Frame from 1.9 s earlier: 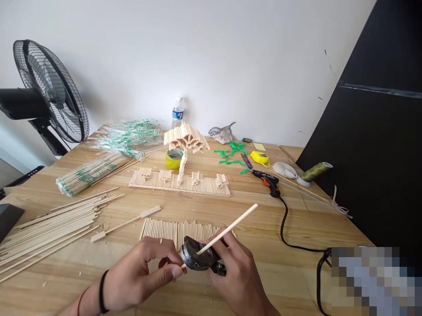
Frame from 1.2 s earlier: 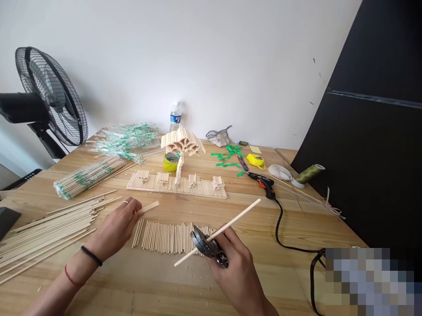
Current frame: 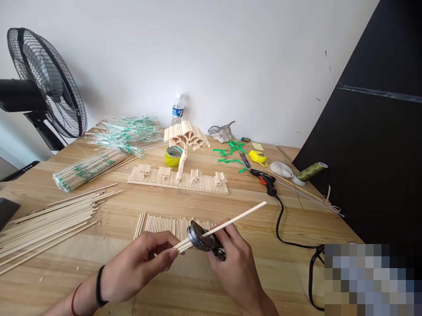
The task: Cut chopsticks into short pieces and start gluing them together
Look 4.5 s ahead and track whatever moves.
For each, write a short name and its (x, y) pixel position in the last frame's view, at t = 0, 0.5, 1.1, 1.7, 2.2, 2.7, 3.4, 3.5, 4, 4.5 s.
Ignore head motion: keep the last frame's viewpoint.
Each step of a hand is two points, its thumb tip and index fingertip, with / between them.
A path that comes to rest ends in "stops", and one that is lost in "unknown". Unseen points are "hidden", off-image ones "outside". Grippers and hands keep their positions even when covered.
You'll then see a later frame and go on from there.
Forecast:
grey ratchet cutter: (204, 240) (223, 232) (203, 255) (202, 257) (201, 242) (188, 234) (171, 233) (169, 236) (197, 223) (248, 216)
plain wooden chopstick: (222, 226) (215, 229) (232, 244) (238, 251) (212, 228) (187, 222) (172, 205) (167, 203) (183, 225) (229, 216)
measuring stick with block ends: (168, 251) (166, 252) (162, 254) (167, 258) (148, 227) (119, 209) stops
short cut chopstick piece: hidden hidden hidden hidden hidden hidden hidden hidden (177, 242) (162, 237)
left hand: (183, 250)/(176, 267) (181, 249)/(177, 267) (175, 254)/(179, 262) (175, 258)/(185, 262) (162, 222)/(164, 230) (149, 203)/(156, 205) (164, 217)/(166, 230) (161, 213)/(163, 227) (180, 237)/(170, 257) (159, 222)/(162, 206)
right hand: (216, 241)/(205, 236) (218, 227)/(217, 235) (210, 245)/(201, 238) (206, 244)/(201, 245) (211, 245)/(203, 244) (194, 240)/(193, 246) (185, 235)/(179, 233) (187, 239)/(180, 234) (179, 228)/(183, 238) (231, 212)/(233, 221)

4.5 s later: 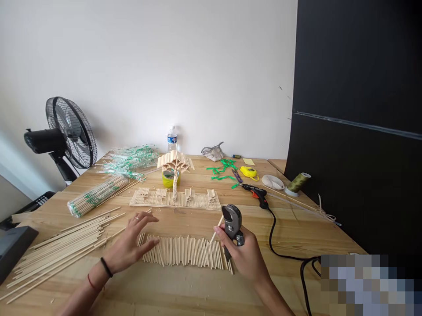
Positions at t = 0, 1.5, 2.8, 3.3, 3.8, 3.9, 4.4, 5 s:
grey ratchet cutter: (232, 228) (254, 228) hidden hidden hidden (239, 246) (227, 248) (217, 261)
plain wooden chopstick: (217, 229) (236, 225) hidden hidden hidden (223, 243) (214, 242) (208, 262)
measuring stick with block ends: (121, 231) (121, 231) (130, 224) (148, 232) (164, 255) (164, 259) (164, 266) (164, 271)
left hand: (157, 239)/(160, 225) (163, 257)/(168, 237) (142, 220)/(141, 220) (156, 233)/(157, 230) (169, 254)/(174, 251) (171, 259)/(177, 257) (177, 265)/(181, 266) (182, 268)/(185, 283)
right hand: (217, 226)/(221, 235) (231, 230)/(234, 237) unknown

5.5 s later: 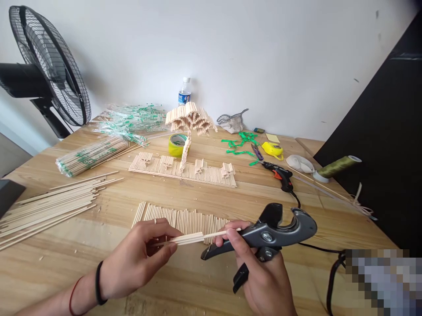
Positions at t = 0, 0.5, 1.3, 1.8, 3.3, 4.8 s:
grey ratchet cutter: (269, 239) (276, 228) (205, 274) (208, 271) (177, 267) (230, 244)
plain wooden chopstick: (208, 235) (200, 224) (221, 270) (214, 262) (183, 247) (199, 257)
measuring stick with block ends: (160, 244) (154, 233) (166, 255) (166, 255) (127, 204) (127, 204)
left hand: (180, 242)/(185, 250) (172, 231)/(171, 241) (170, 259)/(183, 265) (169, 255)/(181, 263) (188, 252)/(193, 270) (156, 200)/(158, 203)
right hand: (231, 229)/(229, 228) (249, 231)/(240, 225) (209, 253)/(202, 239) (214, 245)/(206, 236) (203, 271)/(186, 261) (207, 243)/(203, 248)

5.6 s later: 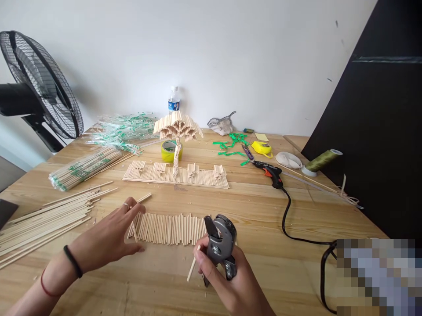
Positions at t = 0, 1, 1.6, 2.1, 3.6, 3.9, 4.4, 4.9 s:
grey ratchet cutter: (220, 245) (219, 247) (229, 238) (234, 238) (230, 242) (228, 241) (224, 246) (224, 244)
plain wooden chopstick: (193, 264) (193, 265) (197, 240) (195, 247) hidden (150, 220) hidden hidden
measuring stick with block ends: (123, 212) (123, 212) (143, 228) (160, 257) (119, 228) (120, 227) (122, 228) (114, 218)
left hand: (142, 241)/(147, 212) (143, 211)/(140, 201) (158, 223)/(152, 231) (177, 259)/(175, 264) (139, 212)/(130, 216) (143, 212)/(138, 211) (147, 222)/(143, 227) (133, 213)/(128, 221)
right hand: (199, 249)/(197, 254) (197, 249)/(197, 253) (204, 237)/(201, 242) (202, 243)/(205, 242) (208, 242)/(211, 256) (206, 242)/(210, 258) (203, 251)/(201, 265) (204, 248)/(202, 263)

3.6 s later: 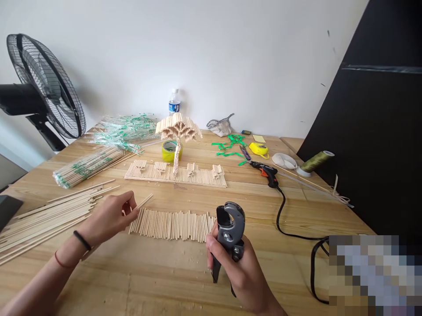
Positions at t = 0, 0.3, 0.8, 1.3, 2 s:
measuring stick with block ends: (122, 223) (124, 222) (125, 224) (117, 214) (118, 213)
left hand: (141, 208)/(132, 212) (145, 209)/(140, 207) (148, 219)/(145, 224) (136, 210)/(130, 217) (143, 205)/(142, 201)
right hand: (207, 235)/(209, 249) (205, 234)/(208, 250) (202, 243)/(200, 257) stops

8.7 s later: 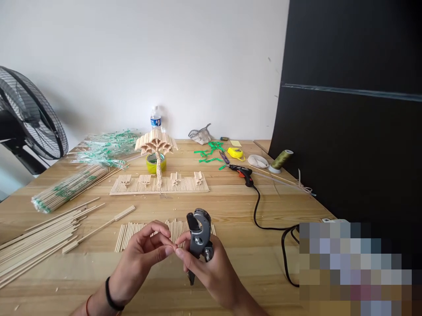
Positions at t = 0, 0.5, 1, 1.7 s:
grey ratchet cutter: (199, 239) (200, 260) (200, 277) (210, 241)
left hand: (173, 246)/(169, 239) (172, 248)/(163, 249) (175, 248)/(173, 246) (170, 244)/(182, 245)
right hand: (176, 248)/(177, 249) (179, 256)/(175, 255) (183, 256)/(177, 255) (185, 243)/(183, 250)

